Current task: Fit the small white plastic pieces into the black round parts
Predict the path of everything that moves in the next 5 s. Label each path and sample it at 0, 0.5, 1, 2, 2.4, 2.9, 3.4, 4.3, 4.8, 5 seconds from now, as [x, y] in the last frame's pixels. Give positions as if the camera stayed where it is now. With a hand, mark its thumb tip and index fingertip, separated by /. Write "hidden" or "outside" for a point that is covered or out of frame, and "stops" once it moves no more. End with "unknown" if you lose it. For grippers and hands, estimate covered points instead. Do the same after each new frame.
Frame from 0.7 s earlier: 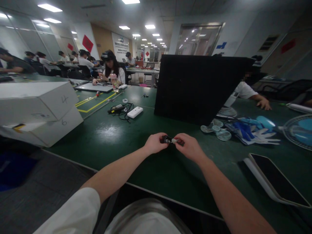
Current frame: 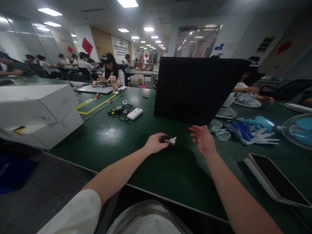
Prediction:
black round plastic housing: [165, 139] [165, 139] [135, 127] [110, 125] [112, 126] [116, 129] [118, 128] [172, 141] [168, 138] [169, 140]
white plastic gear with shaft: [173, 140] [173, 141] [140, 127] hidden hidden [126, 133] [178, 149] stops
small white plastic disc gear: hidden hidden hidden hidden hidden [125, 128] [131, 128] [156, 132] stops
left hand: [168, 145]/[168, 137] [168, 145]/[168, 136] [135, 128]/[132, 123] [113, 126]/[111, 122] [114, 128]/[114, 124] [123, 128]/[118, 124] [127, 126]/[121, 124] [181, 145]/[177, 141] [164, 131]/[160, 129] [172, 138]/[169, 134]
right hand: [202, 127]/[192, 129] [211, 130]/[200, 131] [206, 130]/[199, 131] [203, 130]/[199, 132] [202, 131]/[198, 132] [200, 131]/[198, 132] [202, 130]/[197, 132] [208, 129]/[197, 132] stops

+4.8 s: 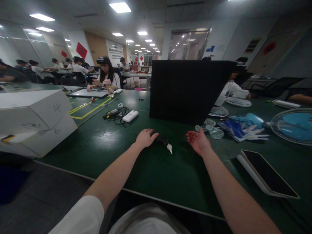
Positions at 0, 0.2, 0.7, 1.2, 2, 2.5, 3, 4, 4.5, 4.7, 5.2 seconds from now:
black round plastic housing: [163, 139] [164, 141] [163, 138] [165, 134] [146, 124] [149, 131] [153, 135] [160, 139] [159, 138] [159, 138] [160, 140]
white plastic gear with shaft: [170, 148] [170, 148] [170, 148] [170, 148] [170, 148] [170, 148] [170, 148] [170, 148] [171, 145] [172, 144] [173, 141]
small white plastic disc gear: [145, 134] [145, 134] [145, 134] [145, 134] [145, 134] [153, 134] [180, 135] [154, 140] [152, 138] [153, 139] [153, 140]
left hand: [159, 133]/[155, 131] [166, 139]/[163, 135] [168, 140]/[167, 138] [162, 131]/[164, 133] [147, 129]/[145, 122] [150, 135]/[148, 128] [154, 138]/[153, 130] [160, 144]/[160, 136] stops
right hand: [200, 128]/[191, 131] [200, 128]/[191, 131] [197, 128]/[189, 132] [167, 143]/[169, 130] [161, 142]/[161, 137] [164, 134]/[166, 131] [184, 134]/[187, 135] [186, 130]/[183, 133] [173, 141]/[165, 135] [174, 140]/[169, 139] [175, 141]/[174, 140]

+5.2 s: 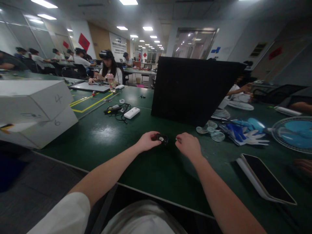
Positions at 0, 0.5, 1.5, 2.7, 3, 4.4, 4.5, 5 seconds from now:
black round plastic housing: [162, 139] [160, 139] [158, 134] [111, 123] [110, 125] [178, 145] [176, 143] [166, 134]
white plastic gear with shaft: [176, 140] [167, 138] [163, 135] [113, 129] hidden [199, 151] [196, 146] [196, 146]
small white plastic disc gear: [161, 139] [162, 140] hidden hidden hidden hidden [174, 153] [174, 153]
left hand: [160, 142]/[160, 133] [161, 145]/[161, 136] [159, 139]/[159, 132] [110, 127]/[115, 122] [113, 129]/[116, 125] [186, 152]/[181, 145] [183, 146]/[178, 142] [165, 129]/[164, 127]
right hand: [177, 140]/[176, 140] [171, 138]/[170, 136] [201, 130]/[190, 131] [201, 129]/[190, 131] [200, 129]/[190, 131] [198, 130]/[190, 131] [197, 130]/[189, 132] [170, 143]/[173, 130]

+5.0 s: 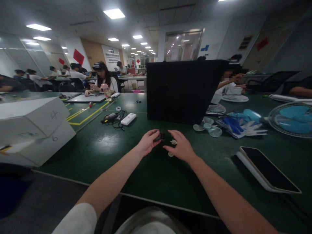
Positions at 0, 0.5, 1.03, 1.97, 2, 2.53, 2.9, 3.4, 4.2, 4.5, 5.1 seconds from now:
black round plastic housing: [161, 136] [162, 143] [156, 141] [159, 145] [158, 145] [154, 141] [157, 142] [156, 144] [154, 141] [155, 140] [105, 132]
white plastic gear with shaft: [174, 142] [174, 142] [174, 142] [174, 142] [175, 142] [183, 142] [165, 139] [158, 145] [160, 140] [160, 140] [110, 130]
small white plastic disc gear: [171, 154] [171, 152] [170, 150] [161, 146] [160, 146] [155, 141] [157, 143] [158, 145] hidden hidden hidden
left hand: [159, 131]/[159, 130] [160, 149]/[160, 136] [154, 145]/[155, 136] [160, 150]/[160, 141] [159, 149]/[160, 141] [155, 144]/[154, 136] [156, 147]/[157, 138] [158, 148]/[159, 142] [158, 144]/[157, 138] [158, 145]/[157, 137] [110, 133]/[106, 129]
right hand: [166, 144]/[167, 132] [164, 149]/[162, 137] [171, 151]/[167, 145] [170, 145]/[167, 143] [174, 141]/[172, 140] [187, 145]/[185, 144] [171, 136]/[171, 136] [164, 143]/[163, 144] [197, 127]/[186, 131] stops

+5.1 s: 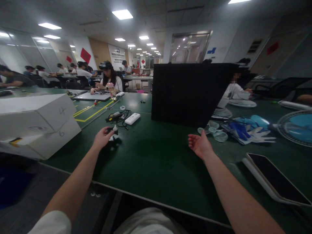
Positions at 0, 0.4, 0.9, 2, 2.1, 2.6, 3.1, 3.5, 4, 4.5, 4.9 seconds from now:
black round plastic housing: [110, 131] [108, 131] [111, 133] [118, 131] [123, 130] [175, 145] [167, 141] [171, 141] [164, 143] stops
white plastic gear with shaft: [115, 129] [112, 130] [180, 150] stops
small white plastic disc gear: hidden hidden hidden hidden hidden hidden [175, 148] [175, 148] [175, 148] [176, 147] [173, 141]
left hand: [115, 131]/[111, 128] [111, 131]/[107, 126] [110, 137]/[114, 129] [122, 132]/[118, 126] [127, 132]/[123, 126] [180, 150]/[177, 141] [167, 132]/[169, 134] [169, 142]/[165, 133] [159, 146]/[162, 137] [161, 146]/[161, 137] [162, 147]/[162, 138]
right hand: [203, 131]/[191, 135] [204, 131]/[192, 134] [204, 131]/[193, 134] [204, 131]/[192, 134] [205, 131]/[193, 133] [204, 131]/[192, 134] [180, 139]/[180, 135] [172, 146]/[171, 137] [168, 150]/[169, 139] [174, 147]/[173, 146] [173, 142]/[174, 141]

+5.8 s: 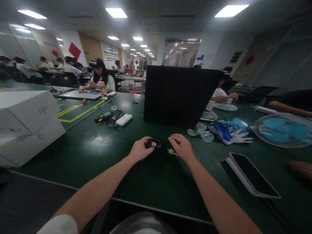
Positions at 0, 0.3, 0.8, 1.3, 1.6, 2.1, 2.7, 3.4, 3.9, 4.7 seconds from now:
black round plastic housing: [153, 143] [150, 141] [150, 141] [152, 143] [154, 144] [153, 147] [152, 144] [151, 143] [151, 143] [117, 132]
white plastic gear with shaft: [172, 151] [172, 151] [172, 151] [167, 143] [164, 144] [162, 144] [159, 145] [158, 145] [158, 145] [123, 132]
left hand: [153, 148]/[152, 139] [151, 145]/[149, 136] [150, 145]/[149, 137] [152, 147]/[151, 138] [153, 149]/[153, 140] [154, 151]/[155, 141] [155, 149]/[154, 141] [154, 148]/[154, 140] [154, 148]/[154, 140] [120, 136]/[117, 130]
right hand: [169, 140]/[168, 141] [173, 141]/[176, 150] [172, 144]/[174, 149] [167, 147]/[166, 141] [165, 147]/[165, 141] [166, 145]/[165, 145] [186, 130]/[175, 136] [189, 132]/[178, 137] stops

